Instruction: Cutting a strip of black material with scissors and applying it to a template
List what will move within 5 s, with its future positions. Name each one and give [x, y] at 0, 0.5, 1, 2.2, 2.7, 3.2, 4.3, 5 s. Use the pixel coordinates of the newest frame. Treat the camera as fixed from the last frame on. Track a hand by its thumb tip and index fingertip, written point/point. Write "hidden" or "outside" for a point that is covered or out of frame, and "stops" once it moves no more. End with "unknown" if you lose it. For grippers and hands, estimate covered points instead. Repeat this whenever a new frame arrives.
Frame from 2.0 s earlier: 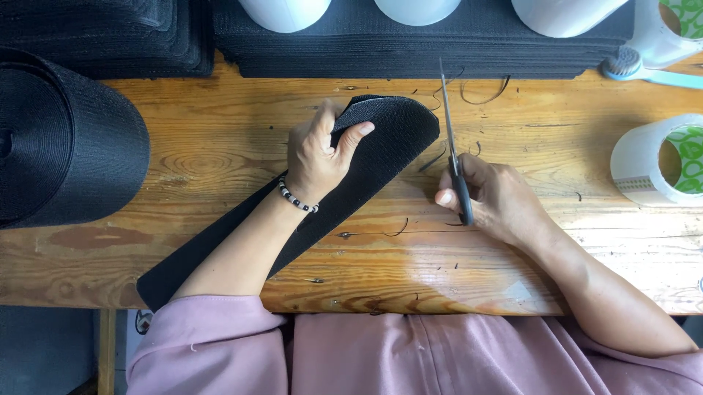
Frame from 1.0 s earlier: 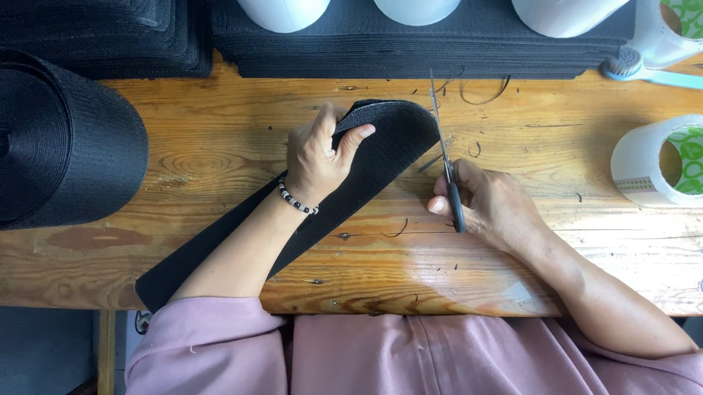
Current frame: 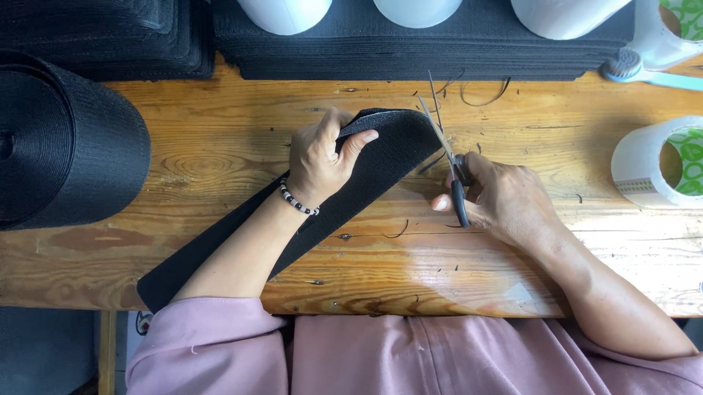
black-handled scissors: [453, 163] [459, 163] [457, 165] [456, 166] [455, 167] [454, 163] [461, 158] [472, 149]
right hand: [436, 202]/[459, 185] [444, 205]/[462, 189] [443, 207]/[461, 191] [443, 203]/[464, 198] [441, 201]/[467, 198] [438, 200]/[463, 194] [437, 201]/[447, 187] [440, 183]/[449, 174]

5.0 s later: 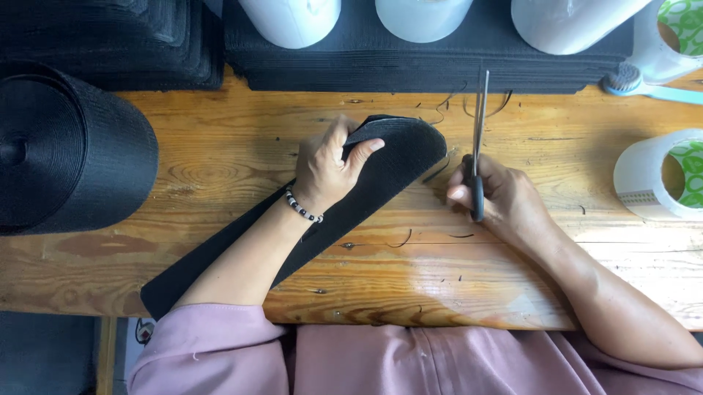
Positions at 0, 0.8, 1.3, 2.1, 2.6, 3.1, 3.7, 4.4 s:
black fabric strip: [333, 219] [339, 221] [335, 220] [329, 230] [323, 228] [316, 225] [280, 241] [280, 232]
black logo template with white printed backing: [321, 230] [324, 230] [323, 228] [321, 238] [313, 237] [305, 236] [270, 251] [270, 243]
black-handled scissors: [476, 159] [578, 117] [558, 141] [546, 159] [561, 153] [488, 191] [447, 189] [565, 136]
left hand: [380, 137]/[358, 138] [391, 148]/[370, 137] [376, 145]/[363, 123] [371, 144]/[373, 124] [345, 126]/[347, 115] [344, 118]/[338, 89] [306, 132]/[310, 123] [310, 140]/[315, 125]
right hand: [444, 193]/[453, 184] [557, 149]/[581, 129] [539, 155]/[568, 127] [540, 152]/[560, 123] [544, 144]/[590, 111] [497, 165]/[508, 149] [464, 157]/[472, 127] [594, 148]/[614, 124]

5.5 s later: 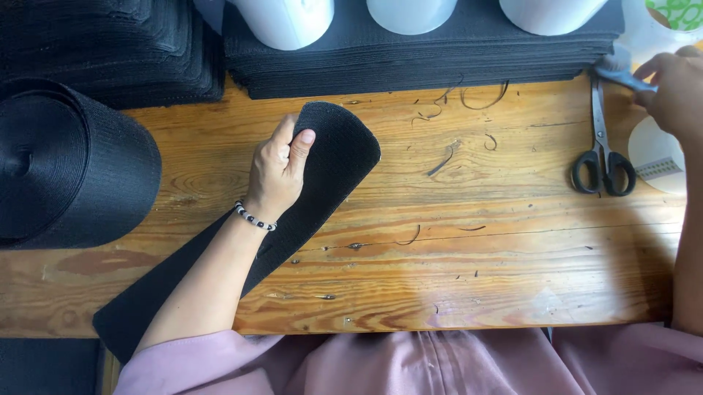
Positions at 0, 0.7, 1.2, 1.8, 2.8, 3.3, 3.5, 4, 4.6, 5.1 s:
black fabric strip: [282, 233] [280, 230] [278, 234] [277, 234] [280, 236] [281, 233] [280, 233] [309, 222] [312, 198] [368, 202]
black logo template with white printed backing: [272, 244] [270, 243] [270, 244] [269, 244] [271, 246] [272, 242] [271, 242] [309, 222] [312, 198] [365, 205]
light blue brush: [632, 80] [559, 62] [476, 99] [462, 91] [554, 117] [519, 175] [481, 115] [540, 99] [577, 103] [577, 103]
left hand: [307, 133]/[312, 124] [300, 130]/[303, 128] [300, 129]/[301, 128] [299, 130]/[302, 127] [302, 134]/[303, 131] [302, 133]/[303, 130] [303, 129]/[305, 126] [410, 149]/[404, 140] [451, 170]/[439, 155] [383, 163]/[380, 156]
right hand: [631, 99]/[643, 72] [599, 81]/[575, 58] [496, 114]/[472, 94] [469, 110]/[447, 84] [587, 128]/[558, 114] [542, 179]/[507, 168] [495, 119]/[479, 104] [487, 124]/[483, 105] [487, 160]/[477, 136] [508, 154]/[538, 161]

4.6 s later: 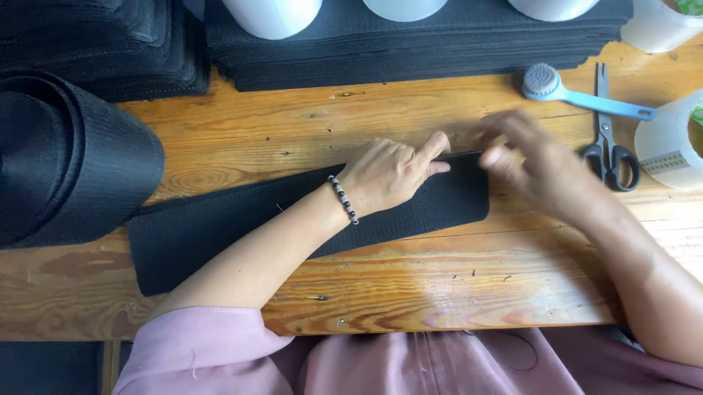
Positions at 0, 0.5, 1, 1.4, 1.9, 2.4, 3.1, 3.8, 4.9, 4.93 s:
black fabric strip: [302, 197] [361, 201] [372, 182] [367, 188] [351, 186] [347, 185] [348, 184] [341, 186] stops
black logo template with white printed backing: [302, 197] [363, 202] [368, 184] [360, 191] [349, 186] [348, 179] [342, 175] [341, 176] [362, 156] [362, 156]
left hand: [447, 168]/[434, 152] [375, 161]/[373, 153] [333, 173]/[324, 152] [328, 180]/[316, 160] [308, 174]/[310, 154] [311, 162]/[301, 155] [314, 161]/[305, 161] [312, 161]/[300, 161] [307, 160]/[294, 165] [307, 160]/[293, 165]
right hand: [484, 159]/[474, 131] [506, 150]/[538, 157] [524, 134]/[554, 150] [519, 138]/[552, 153] [516, 134]/[541, 152] [515, 128]/[532, 141] [510, 128]/[527, 140] [508, 134]/[530, 151] [498, 137]/[521, 157] [498, 136]/[520, 157]

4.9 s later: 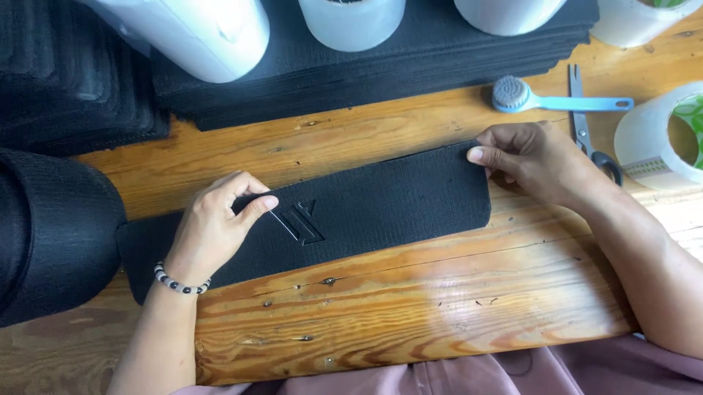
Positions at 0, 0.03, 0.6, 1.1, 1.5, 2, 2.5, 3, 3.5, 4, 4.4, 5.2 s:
black fabric strip: [310, 222] [308, 222] [308, 220] [305, 221] [317, 225] [356, 200] [328, 211] [325, 215] [329, 209] [324, 203] [374, 174] [330, 209]
black logo template with white printed backing: [308, 222] [308, 222] [308, 221] [303, 229] [319, 240] [343, 242] [331, 276] [316, 187] stops
left hand: [273, 200]/[261, 205] [273, 200]/[260, 205] [273, 199]/[260, 201] [287, 197]/[279, 187] [304, 213]/[303, 185] [241, 248]/[233, 238] [243, 261]/[253, 255] [272, 287]/[264, 253] [256, 274]/[260, 230] [244, 272]/[246, 223] [145, 208]/[136, 202] [197, 196]/[185, 188]
right hand: [469, 154]/[495, 174] [469, 153]/[494, 174] [468, 149]/[486, 167] [466, 157]/[490, 175] [470, 157]/[493, 174] [548, 126]/[547, 128] [532, 181]/[512, 177] [533, 196]/[501, 194] [531, 212]/[507, 208] [525, 174]/[514, 168] [608, 82]/[618, 73] [494, 160]/[501, 147]

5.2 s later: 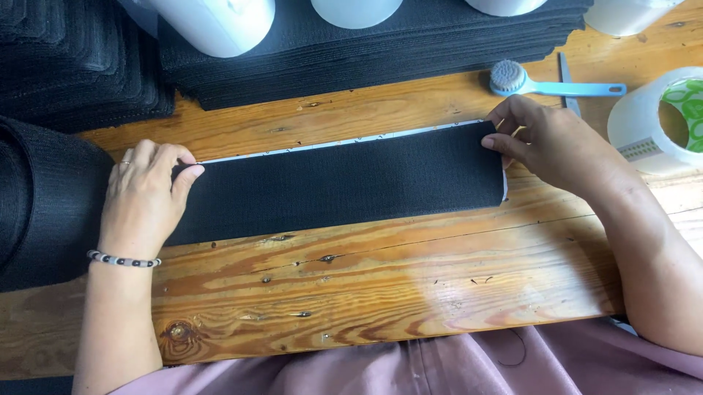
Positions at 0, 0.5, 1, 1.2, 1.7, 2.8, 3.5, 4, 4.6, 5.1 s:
black fabric strip: [330, 187] [311, 185] [302, 194] [301, 194] [303, 192] [351, 265] [348, 273] [377, 246] [367, 252] [367, 252]
black-handled scissors: [571, 106] [571, 106] [571, 106] [571, 106] [571, 106] [571, 106] [571, 106] [571, 106] [571, 106] [543, 123]
left hand: [199, 171]/[188, 163] [417, 227]/[429, 150] [415, 213]/[431, 161] [412, 213]/[427, 161] [415, 208]/[423, 155] [392, 205]/[381, 187] [362, 160]/[342, 155] [349, 160]/[345, 150] [353, 162]/[306, 187] [356, 168]/[343, 178]
right hand: [490, 142]/[497, 130] [487, 142]/[492, 124] [493, 132]/[477, 126] [491, 131]/[470, 124] [474, 137]/[464, 120] [451, 106]/[452, 97] [373, 154]/[373, 115] [391, 155]/[385, 146] [468, 139]/[467, 133] [543, 168]/[541, 152]

